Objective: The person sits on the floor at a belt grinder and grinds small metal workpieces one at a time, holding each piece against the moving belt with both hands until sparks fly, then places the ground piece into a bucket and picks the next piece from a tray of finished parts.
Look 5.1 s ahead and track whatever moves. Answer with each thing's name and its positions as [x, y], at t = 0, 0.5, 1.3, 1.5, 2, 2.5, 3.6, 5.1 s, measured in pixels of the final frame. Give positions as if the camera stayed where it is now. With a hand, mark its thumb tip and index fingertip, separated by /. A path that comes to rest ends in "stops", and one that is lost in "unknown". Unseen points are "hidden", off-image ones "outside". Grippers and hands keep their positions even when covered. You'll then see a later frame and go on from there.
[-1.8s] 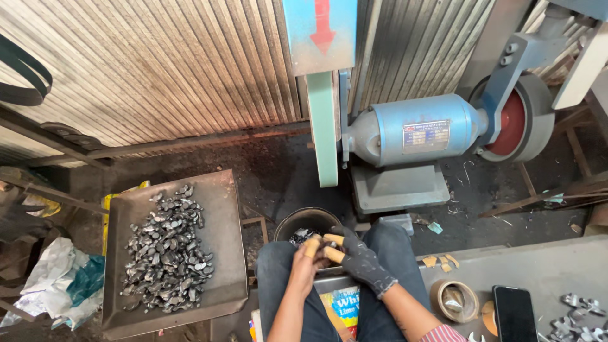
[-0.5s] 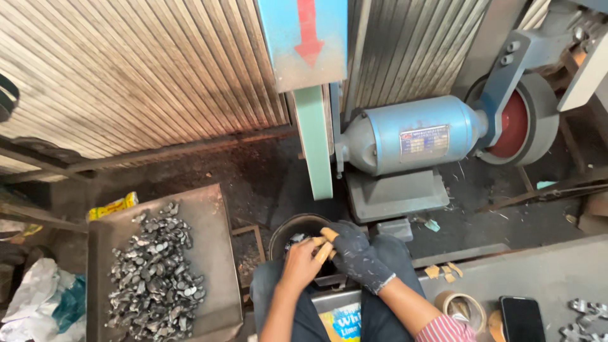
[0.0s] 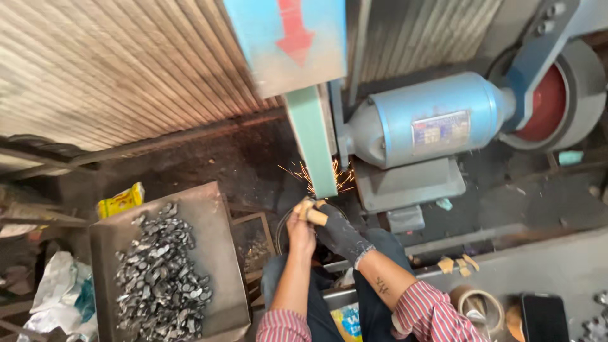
small metal workpiece: [316, 203] [329, 224] [328, 221] [324, 207] [303, 211] hidden hidden hidden
left hand: [305, 197]/[305, 191] [347, 231]/[348, 229] [329, 223]/[335, 216] [322, 211]/[319, 201] [301, 216]/[284, 196] [208, 224]/[206, 223] [329, 210]/[335, 207] [346, 215]/[344, 212]
right hand: [308, 217]/[303, 212] [330, 224]/[328, 221] [332, 210]/[325, 209] [325, 212]/[317, 207] [311, 224]/[309, 213] [301, 266]/[304, 248] [322, 219]/[327, 219] [336, 210]/[338, 203]

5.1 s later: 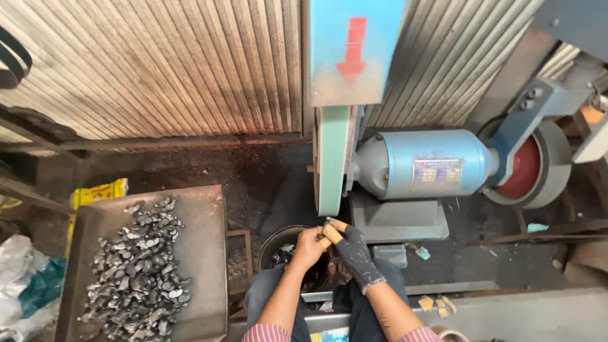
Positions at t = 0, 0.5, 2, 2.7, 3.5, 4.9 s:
small metal workpiece: hidden hidden [269, 253] [327, 224] [334, 254] [324, 229]
left hand: [336, 238]/[334, 235] [336, 235]/[328, 231] [273, 258]/[266, 248] [324, 231]/[334, 234] [327, 259]/[326, 248] [334, 237]/[334, 240]
right hand: [329, 230]/[330, 225] [322, 233]/[333, 226] [292, 277]/[297, 248] [320, 241]/[317, 232] [334, 258]/[341, 242] [323, 227]/[330, 223]

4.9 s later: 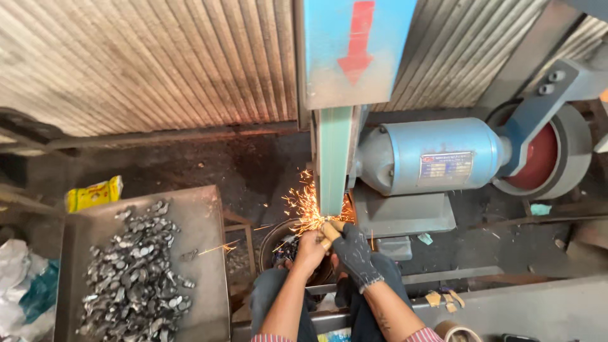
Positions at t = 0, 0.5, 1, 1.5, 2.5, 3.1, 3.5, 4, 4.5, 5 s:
small metal workpiece: [324, 226] [321, 230] [311, 221] hidden hidden hidden hidden hidden hidden hidden
small metal workpiece: [189, 255] [189, 255] [189, 255] [187, 246] [326, 224] [327, 269] [321, 228] [320, 260] [327, 224] [330, 234]
left hand: [335, 234]/[336, 236] [321, 237]/[325, 229] [302, 207]/[302, 200] [196, 238]/[195, 232] [327, 222]/[335, 224] [330, 264]/[327, 256] [319, 227]/[315, 213] [329, 255]/[324, 247] [334, 234]/[334, 235] [330, 241]/[331, 230]
right hand: [324, 224]/[330, 220] [326, 230]/[318, 225] [303, 242]/[303, 218] [296, 283]/[298, 260] [313, 231]/[316, 233] [334, 274]/[336, 255] [328, 239]/[312, 228] [324, 249]/[325, 236] [330, 227]/[332, 228] [332, 229]/[326, 228]

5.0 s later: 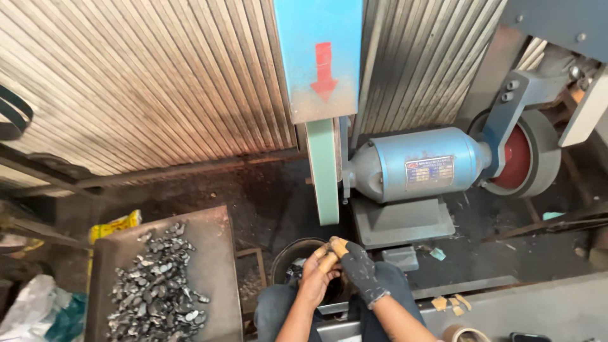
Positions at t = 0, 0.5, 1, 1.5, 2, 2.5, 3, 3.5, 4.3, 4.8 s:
small metal workpiece: [332, 244] [318, 230] hidden hidden hidden hidden hidden hidden hidden hidden
small metal workpiece: hidden hidden hidden [214, 286] [214, 286] [225, 293] [226, 296] [235, 274] [341, 250] [330, 238]
left hand: [333, 253]/[334, 242] [312, 220]/[312, 215] [206, 299]/[204, 283] [205, 284]/[206, 278] [229, 286]/[217, 282] [219, 286]/[218, 278] [234, 296]/[219, 280] [232, 271]/[227, 266] [339, 258]/[348, 263] [330, 247]/[337, 247]
right hand: [334, 241]/[329, 241] [312, 250]/[308, 232] [309, 285]/[311, 264] [315, 307]/[315, 283] [315, 315]/[315, 290] [312, 313]/[313, 290] [316, 310]/[315, 286] [315, 309]/[314, 288] [334, 266]/[326, 253] [321, 249]/[321, 244]

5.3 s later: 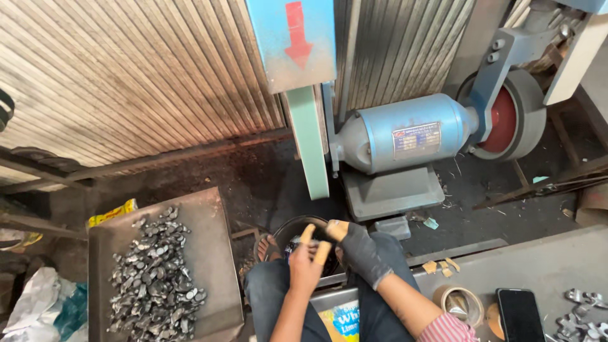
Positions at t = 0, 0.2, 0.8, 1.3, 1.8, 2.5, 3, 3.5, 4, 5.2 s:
small metal workpiece: [320, 234] [318, 216] [318, 238] [323, 211] [324, 217] hidden hidden hidden hidden hidden
small metal workpiece: hidden hidden hidden hidden hidden hidden hidden [342, 256] [334, 244] [332, 239]
left hand: [326, 246]/[314, 229] [320, 221]/[316, 209] [330, 237]/[323, 233] [334, 219]/[337, 217] [324, 222]/[329, 219] [294, 218]/[277, 211] [216, 274]/[215, 257] [329, 257]/[337, 254] [344, 252]/[352, 255] [338, 246]/[329, 228]
right hand: [327, 225]/[323, 232] [323, 214]/[314, 216] [323, 235]/[327, 225] [324, 210]/[331, 208] [326, 215]/[321, 218] [315, 228]/[320, 218] [296, 267]/[296, 245] [339, 262]/[333, 247] [336, 251]/[324, 240] [338, 224]/[324, 229]

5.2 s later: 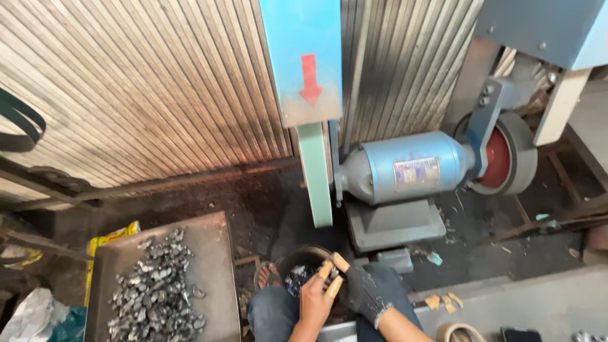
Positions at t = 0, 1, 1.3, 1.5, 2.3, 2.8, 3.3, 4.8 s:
small metal workpiece: [333, 270] [322, 238] [326, 244] [329, 243] [314, 237] hidden hidden hidden
small metal workpiece: [198, 292] [198, 292] [198, 292] [198, 292] [198, 292] [198, 288] [309, 274] [331, 259]
left hand: [339, 277]/[329, 259] [335, 246]/[334, 241] [337, 252]/[337, 257] [336, 249]/[331, 247] [307, 229]/[306, 221] [203, 279]/[197, 282] [309, 268]/[312, 270] [334, 273]/[323, 254]
right hand: [338, 255]/[325, 259] [328, 242]/[329, 238] [326, 241]/[332, 242] [323, 243]/[332, 236] [310, 247]/[304, 235] [300, 298]/[301, 278] [326, 276]/[322, 259] [330, 260]/[331, 265]

